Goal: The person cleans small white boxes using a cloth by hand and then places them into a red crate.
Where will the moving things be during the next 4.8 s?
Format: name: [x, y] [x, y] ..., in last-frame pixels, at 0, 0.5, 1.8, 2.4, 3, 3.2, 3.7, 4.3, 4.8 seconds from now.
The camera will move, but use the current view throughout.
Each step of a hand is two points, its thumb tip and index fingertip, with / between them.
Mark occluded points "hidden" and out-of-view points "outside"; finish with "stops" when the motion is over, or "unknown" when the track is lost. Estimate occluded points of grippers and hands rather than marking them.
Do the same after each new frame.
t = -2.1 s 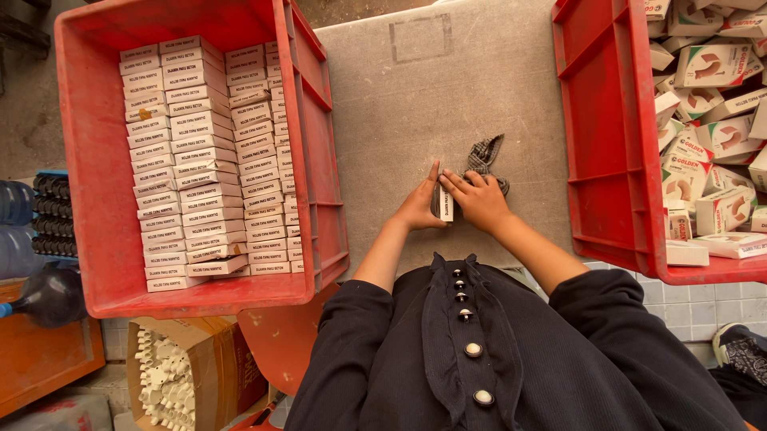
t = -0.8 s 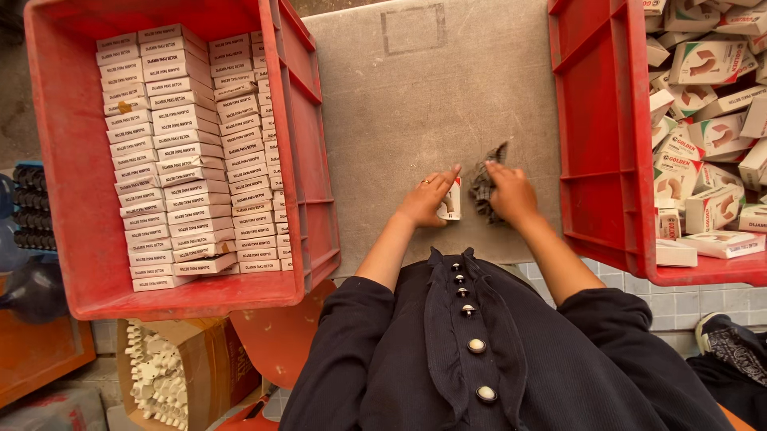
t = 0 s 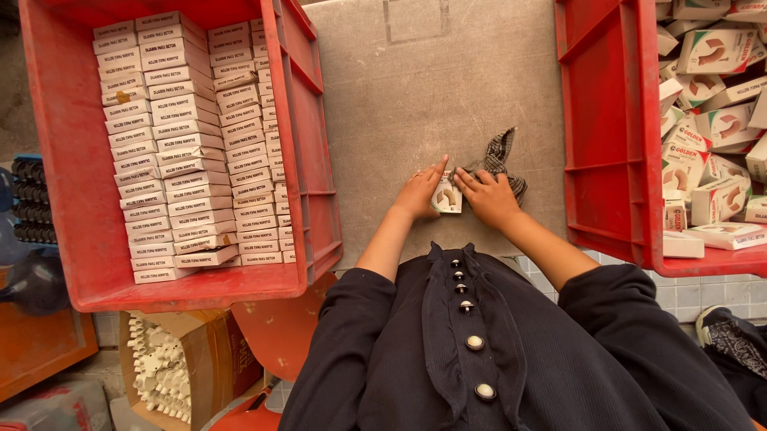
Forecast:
dark checked cloth: [499, 163] [494, 170] [496, 173] [495, 172] [472, 189] [466, 185] [490, 201] [454, 200] [454, 197]
right hand: [472, 194]/[455, 177] [470, 208]/[445, 192] [459, 200]/[444, 177] [481, 211]/[462, 190] [445, 219]/[433, 197] [460, 205]/[444, 187] [482, 208]/[471, 206] [459, 217]/[440, 209] [450, 214]/[432, 206]

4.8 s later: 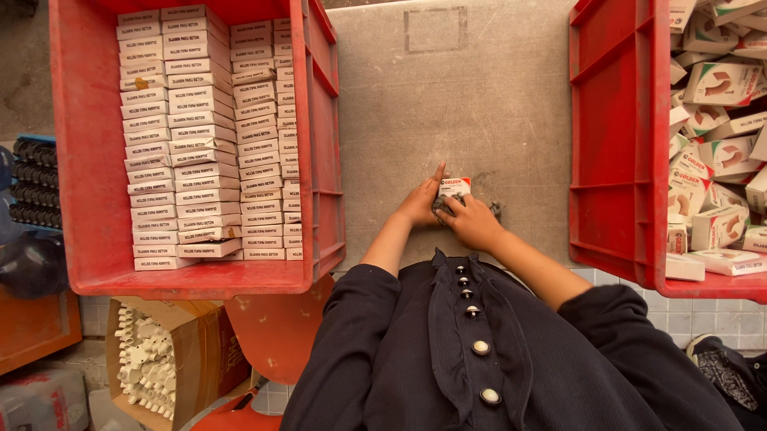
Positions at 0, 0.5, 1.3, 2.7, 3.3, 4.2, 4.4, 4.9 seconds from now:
small white printed box: [454, 192] [455, 195] [455, 199] [446, 193] [451, 184] [189, 253] [185, 253] [191, 257]
dark checked cloth: [460, 206] [469, 211] [478, 183] [482, 214] [510, 202] stops
left hand: [442, 222]/[443, 161] [442, 225]/[442, 161] [444, 226]/[441, 161] [447, 220]/[438, 154] [460, 214]/[429, 150] [197, 262]/[166, 254] [191, 261]/[164, 255] [174, 267]/[174, 258]
right hand: [456, 222]/[439, 213] [462, 224]/[448, 212] [477, 195]/[458, 179] [496, 226]/[473, 217] [476, 193]/[466, 188] [215, 262]/[225, 257] [206, 270]/[210, 255] [217, 266]/[220, 253]

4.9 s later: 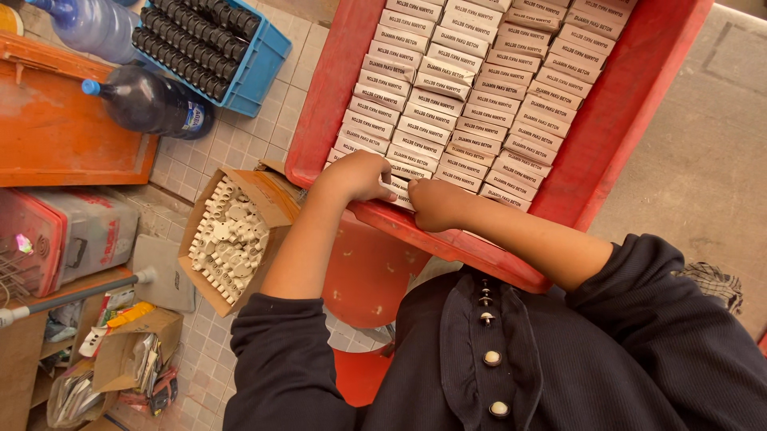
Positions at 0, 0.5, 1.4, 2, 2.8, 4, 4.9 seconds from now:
small white printed box: [399, 194] [399, 202] [422, 202] [434, 211] [397, 196] [404, 197] [404, 197]
left hand: [390, 200]/[383, 188] [392, 211]/[384, 193] [430, 222]/[423, 203] [413, 190]/[409, 176] [381, 190]/[368, 173] [404, 192]/[441, 113] [452, 129]/[459, 67]
right hand: [419, 215]/[419, 200] [414, 199]/[412, 203] [411, 207]/[428, 204] [437, 221]/[434, 209] [414, 195]/[419, 185] [463, 133]/[490, 138] [448, 83]/[478, 48]

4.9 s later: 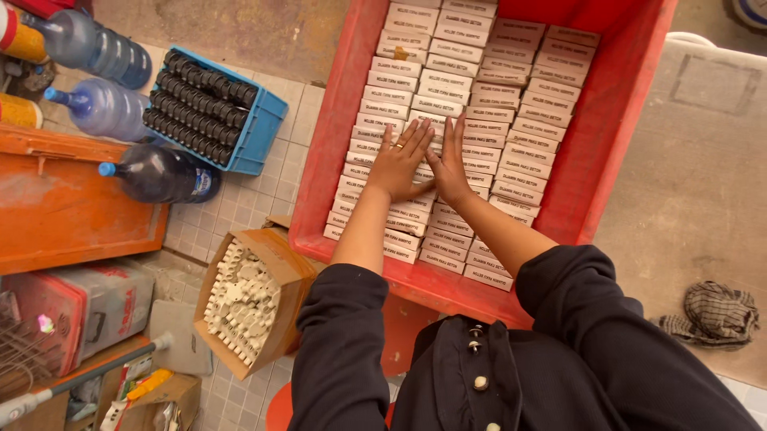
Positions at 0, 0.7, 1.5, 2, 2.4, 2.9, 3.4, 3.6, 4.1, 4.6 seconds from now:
dark checked cloth: [715, 315] [715, 315] [715, 315] [715, 315] [715, 315] [715, 315] [715, 315] [715, 315] [694, 307] [664, 268]
small white printed box: hidden hidden hidden hidden hidden outside outside outside [662, 283] [645, 287]
left hand: [436, 184]/[434, 129] [458, 190]/[456, 135] [581, 169]/[574, 115] outside outside outside outside outside [649, 316]/[664, 246] [626, 307]/[656, 246]
right hand: [425, 147]/[448, 113] [469, 157]/[505, 137] [687, 183]/[654, 161] outside outside outside outside outside [699, 314]/[720, 287] [653, 279]/[659, 262]

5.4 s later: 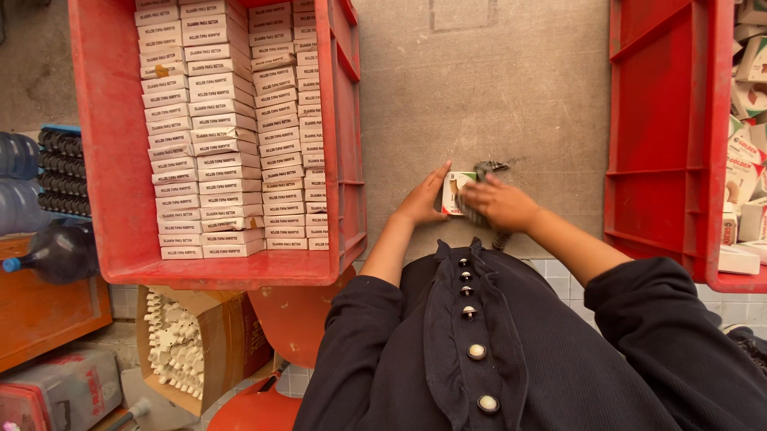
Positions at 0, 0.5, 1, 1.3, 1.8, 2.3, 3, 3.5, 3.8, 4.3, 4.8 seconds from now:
dark checked cloth: [482, 192] [480, 185] [482, 178] [481, 184] [471, 175] [473, 173] [487, 196] [487, 190] [482, 181] [487, 182] [467, 207]
right hand: [488, 211]/[461, 200] [479, 200]/[462, 193] [469, 203]/[451, 194] [480, 215]/[452, 213] [451, 197]/[444, 174] [452, 191]/[446, 168] [451, 226]/[445, 203] [451, 221]/[448, 196] [444, 200]/[445, 175] [453, 205]/[446, 183] [455, 177]/[464, 191]

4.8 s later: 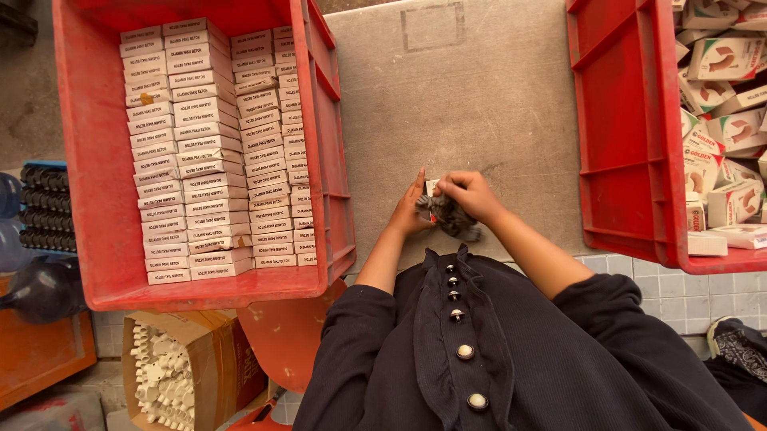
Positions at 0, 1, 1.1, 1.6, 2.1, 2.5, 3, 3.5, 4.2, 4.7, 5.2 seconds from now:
dark checked cloth: [449, 214] [458, 194] [452, 188] [449, 186] [450, 182] [453, 180] [473, 192] [473, 191] [464, 204] [466, 206] [465, 190]
small white printed box: [435, 194] [437, 202] [436, 206] [436, 206] [434, 208] [435, 203] [442, 200] [444, 200] [454, 187] [460, 189] [464, 202]
left hand: [435, 225]/[421, 167] [436, 225]/[421, 168] [436, 226]/[421, 168] [438, 225]/[421, 168] [439, 224]/[418, 167] [439, 225]/[417, 168] [437, 227]/[420, 168] [438, 227]/[421, 169] [453, 225]/[444, 157] [460, 222]/[450, 156] [464, 223]/[453, 156]
right hand: [435, 185]/[444, 198] [454, 217]/[437, 195] [447, 215]/[433, 188] [448, 211]/[428, 188] [445, 213]/[429, 193] [447, 204]/[430, 181] [482, 213]/[454, 204] [480, 210]/[457, 184] [473, 224]/[454, 217] [486, 230]/[455, 216] [486, 210]/[456, 188]

